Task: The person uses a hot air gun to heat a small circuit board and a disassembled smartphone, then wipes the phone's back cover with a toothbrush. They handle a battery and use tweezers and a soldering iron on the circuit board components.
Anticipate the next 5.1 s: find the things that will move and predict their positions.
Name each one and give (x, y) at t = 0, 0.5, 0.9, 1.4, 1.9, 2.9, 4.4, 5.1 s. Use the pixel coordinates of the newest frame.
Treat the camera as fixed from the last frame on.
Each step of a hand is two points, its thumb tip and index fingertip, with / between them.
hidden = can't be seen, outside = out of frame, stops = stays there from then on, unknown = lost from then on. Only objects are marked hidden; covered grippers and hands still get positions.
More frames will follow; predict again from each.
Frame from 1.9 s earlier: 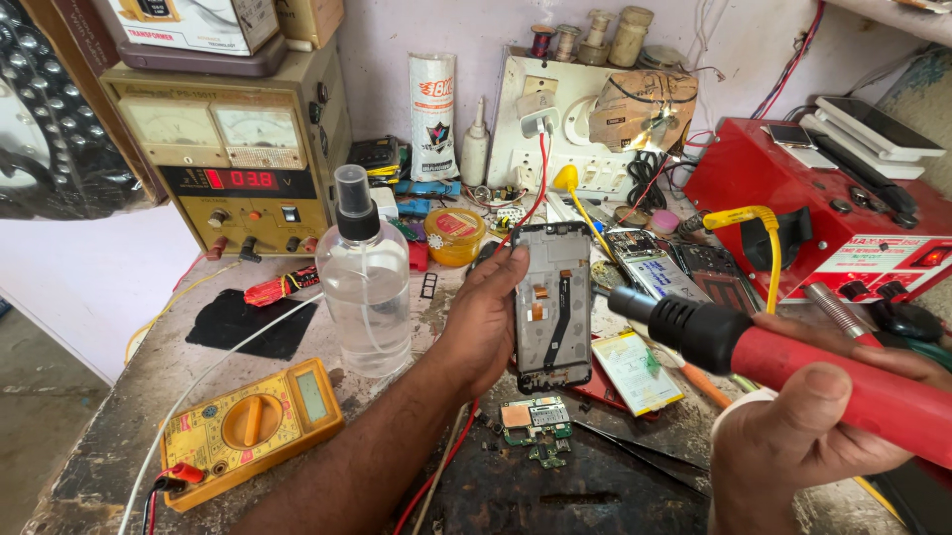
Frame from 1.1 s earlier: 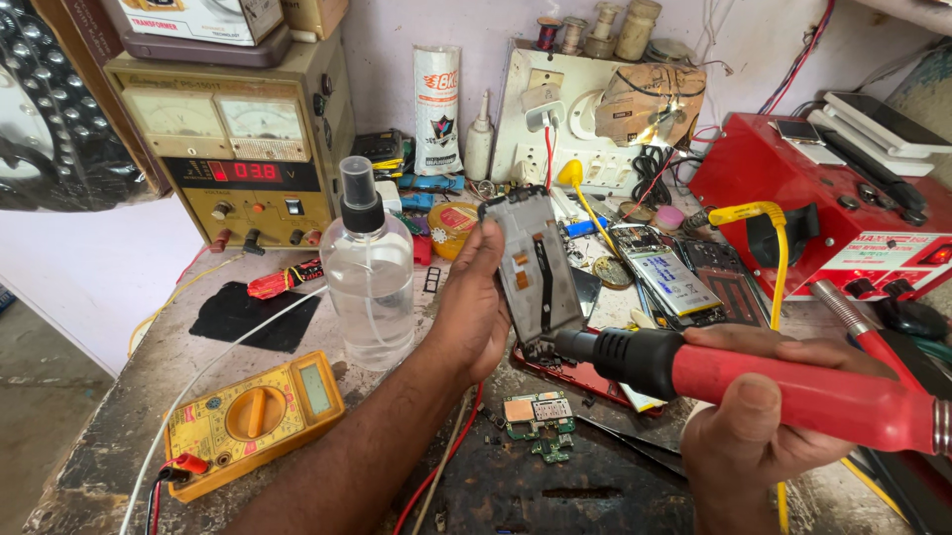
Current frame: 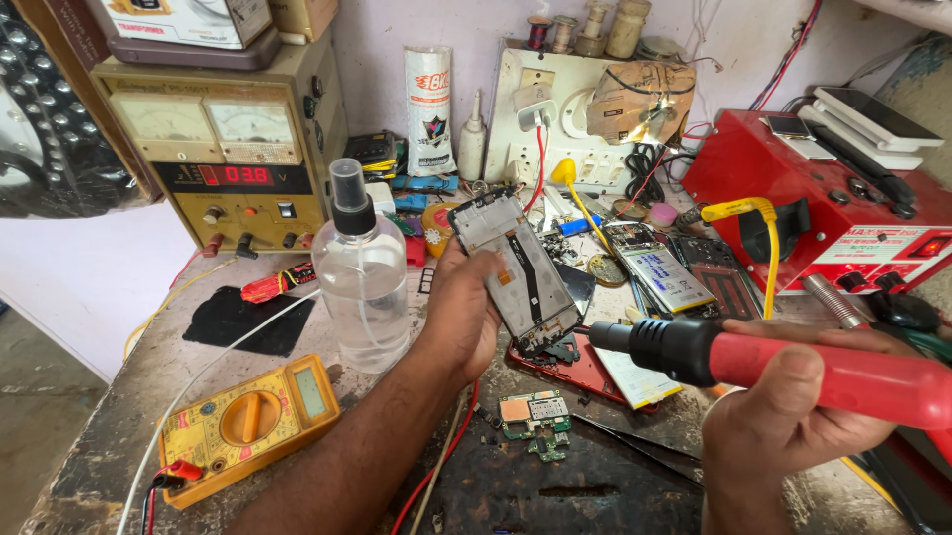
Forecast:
red and black hot air gun: (773, 364) (779, 363) (799, 376) (757, 387) (784, 329) (762, 399) (765, 345) (813, 363)
smartphone screen and frame assembly: (516, 272) (521, 270) (514, 285) (524, 282) (551, 304) (524, 280) (527, 291) (542, 290)
left hand: (499, 257)/(497, 221) (520, 269)/(497, 229) (525, 244)/(520, 256) (489, 235)/(570, 240) (512, 238)/(602, 262) (477, 227)/(549, 232) (498, 235)/(553, 243) (541, 281)/(531, 238)
right hand: (804, 360)/(824, 348) (830, 365)/(830, 358) (934, 397)/(880, 347) (872, 409)/(858, 354) (887, 356)/(875, 314) (838, 403)/(854, 373) (827, 322)/(822, 318) (920, 361)/(857, 355)

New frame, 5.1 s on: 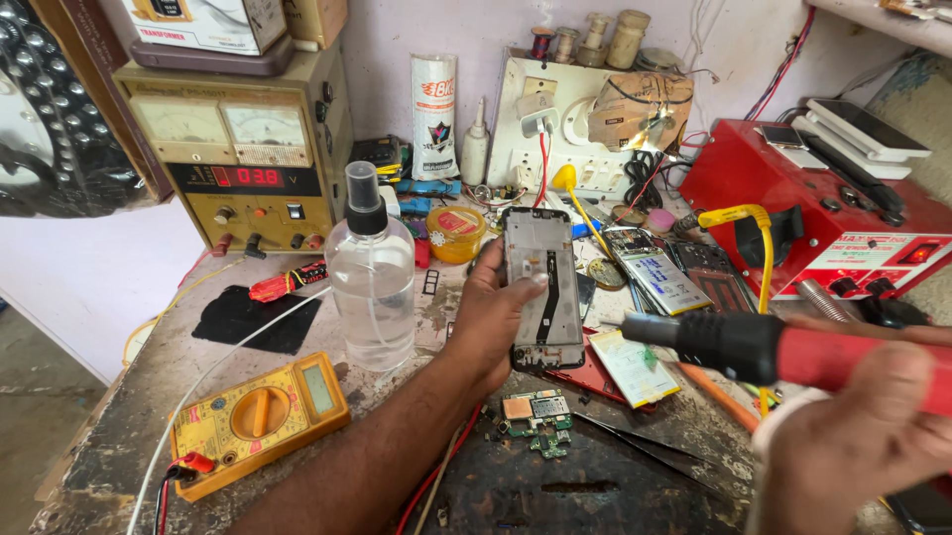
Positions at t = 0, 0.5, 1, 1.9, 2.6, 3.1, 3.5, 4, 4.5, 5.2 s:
red and black hot air gun: (803, 357) (746, 353) (747, 366) (738, 386) (778, 294) (881, 300) (907, 220) (804, 231) (793, 235) (793, 235)
smartphone screen and frame assembly: (544, 290) (541, 281) (530, 272) (523, 268) (548, 297) (559, 305) (564, 305) (547, 296) (545, 295) (591, 275)
white phone battery with yellow edges: (635, 367) (635, 367) (635, 367) (635, 367) (635, 367) (635, 367) (635, 367) (635, 367) (659, 349) (692, 350)
left hand: (544, 281)/(533, 239) (541, 268)/(547, 245) (527, 261)/(520, 226) (518, 256)/(518, 235) (545, 280)/(550, 260) (556, 286)/(555, 265) (561, 286)/(560, 265) (541, 275)/(543, 256) (532, 300)/(514, 264) (600, 281)/(570, 235)
right hand: (902, 352)/(845, 349) (785, 344)/(806, 328) (775, 365)/(795, 361) (761, 382)/(775, 380) (789, 292)/(823, 285) outside outside/(947, 226) (863, 254)/(795, 260) (645, 355)/(665, 332) (697, 364)/(699, 345)

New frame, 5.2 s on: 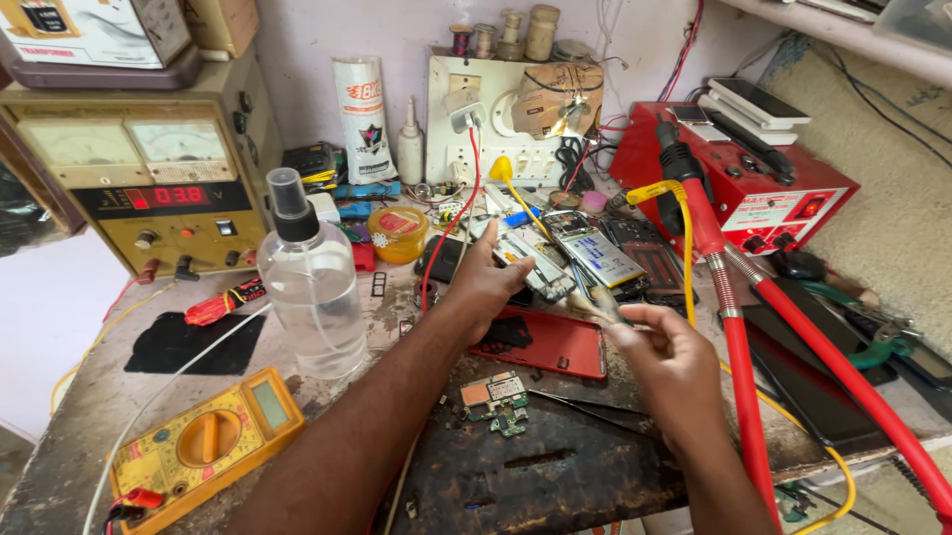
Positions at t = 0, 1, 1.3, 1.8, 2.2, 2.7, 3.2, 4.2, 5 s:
smartphone screen and frame assembly: (524, 260) (492, 267) stops
white phone battery with yellow edges: (602, 312) (606, 355) (582, 353) (572, 352) (574, 355) (571, 358) (591, 374) (596, 382) (588, 386)
left hand: (532, 265)/(501, 225) (554, 291)/(571, 288) (564, 338)/(571, 313) (550, 313)/(557, 320) (545, 307)/(553, 328) (552, 324)/(552, 335) (555, 319)/(564, 349) (550, 358)/(554, 357) (550, 348)/(539, 352)
right hand: (622, 328)/(623, 312) (616, 367)/(609, 346) (598, 372)/(590, 344) (589, 383)/(596, 346) (591, 385)/(599, 352) (585, 387)/(591, 354) (610, 395)/(611, 357) (608, 400)/(614, 366) (595, 404)/(599, 369)

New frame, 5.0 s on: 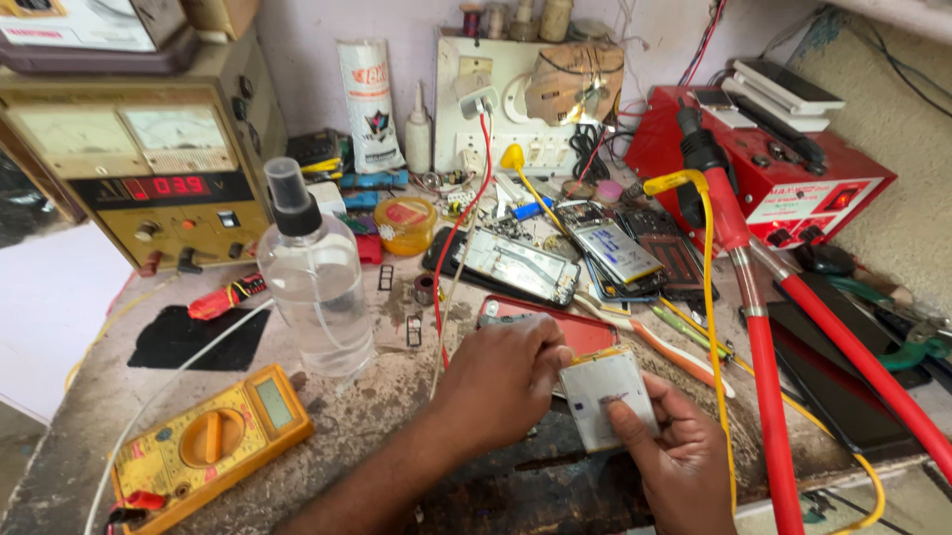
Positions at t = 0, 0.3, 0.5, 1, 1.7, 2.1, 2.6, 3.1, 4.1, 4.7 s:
white phone battery with yellow edges: (608, 398) (653, 369) (596, 373) (520, 277) (571, 359) (598, 431) (606, 435) (609, 441) (594, 433) (594, 433)
black tweezers: hidden hidden hidden (615, 387) (641, 376) (624, 374) (601, 371) stops
left hand: (566, 352)/(554, 356) (575, 331)/(570, 302) (587, 354)/(588, 330) (494, 262)/(505, 253) (544, 345)/(557, 286) (589, 420)/(576, 376) (598, 425)/(571, 397) (594, 422)/(568, 394) (519, 356)/(488, 336) (519, 355)/(491, 334)
right hand: (613, 410)/(617, 373) (659, 381)/(663, 351) (631, 379)/(629, 346) (640, 405)/(646, 397) (627, 380)/(630, 363) (603, 344)/(613, 330) (614, 331)/(619, 315) (579, 358)/(591, 354) (603, 345)/(590, 315) (614, 310)/(624, 321)

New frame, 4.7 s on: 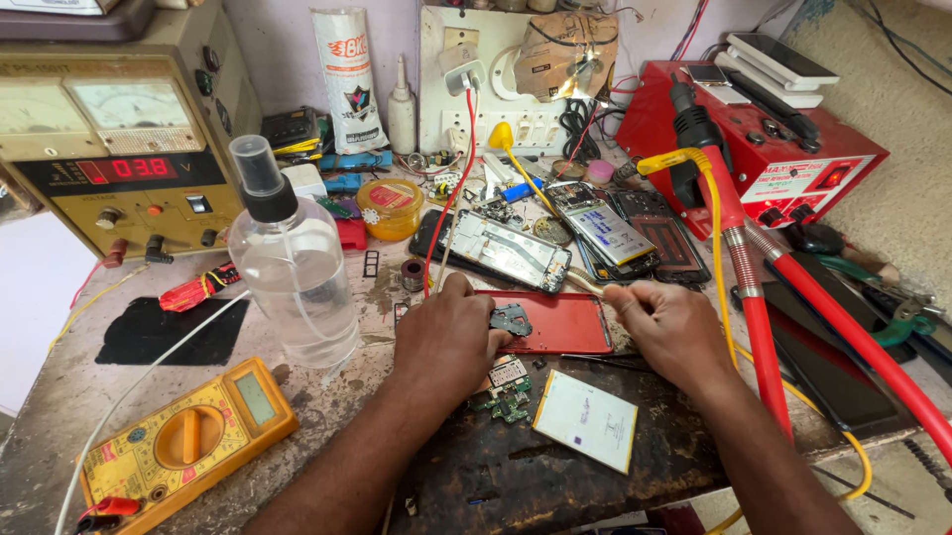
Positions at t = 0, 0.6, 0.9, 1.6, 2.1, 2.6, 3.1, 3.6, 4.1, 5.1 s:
red phone back cover: (547, 322) (547, 322) (547, 322) (546, 323) (550, 325) (570, 323) (568, 300) (577, 302) (566, 303) (569, 246)
black plastic motherboard cover: (510, 320) (510, 320) (510, 320) (509, 320) (483, 303) (470, 296) (463, 307) (492, 342) (481, 349) (481, 349)
left hand: (507, 343)/(478, 321) (505, 342)/(479, 321) (506, 342)/(478, 321) (509, 343)/(488, 303) (495, 312)/(481, 293) (481, 297)/(465, 286) (477, 306)/(459, 294) (506, 334)/(493, 302) (478, 304)/(477, 284) (501, 262)/(494, 250)
right hand: (606, 293)/(615, 304) (604, 324)/(576, 313) (620, 344)/(591, 343) (598, 313)/(608, 298) (610, 315)/(615, 291) (631, 322)/(631, 285) (623, 313)/(636, 275) (633, 321)/(650, 306) (633, 321)/(649, 312) (619, 301)/(636, 279)

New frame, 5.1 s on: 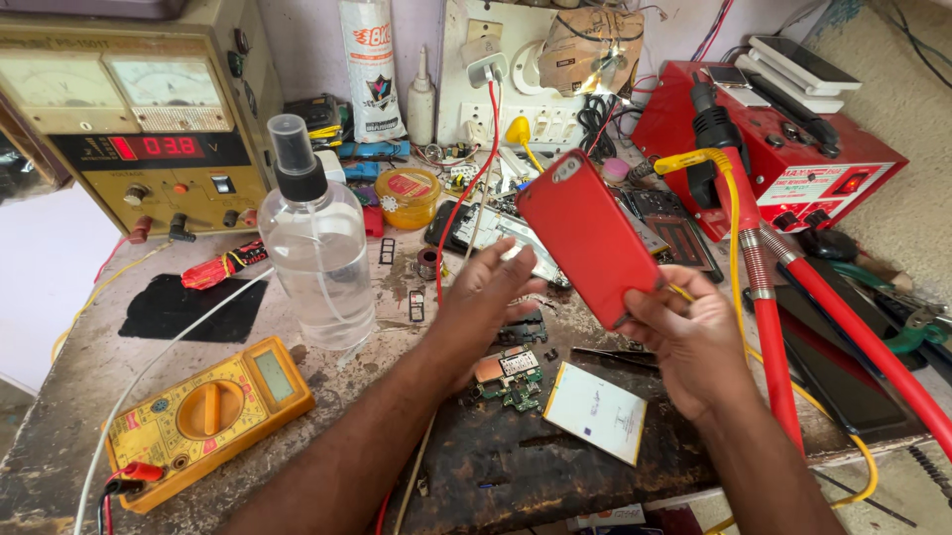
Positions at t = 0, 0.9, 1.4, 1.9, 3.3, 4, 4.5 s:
red phone back cover: (589, 238) (586, 291) (462, 219) (460, 228) (452, 226) (462, 234) (525, 275)
orange and white toothbrush: hidden (650, 294) (646, 272) (532, 329) (562, 315) (561, 336) (623, 220)
left hand: (522, 251)/(513, 240) (591, 352)/(575, 248) (365, 190)/(485, 173) (364, 199)/(491, 183) (364, 192)/(484, 174) (376, 201)/(494, 179) (454, 207)/(564, 241)
right hand: (636, 295)/(653, 275) (648, 311)/(643, 293) (640, 293)/(633, 275) (557, 335)/(554, 320) (583, 342)/(587, 330) (606, 344)/(606, 333) (634, 231)/(643, 225)

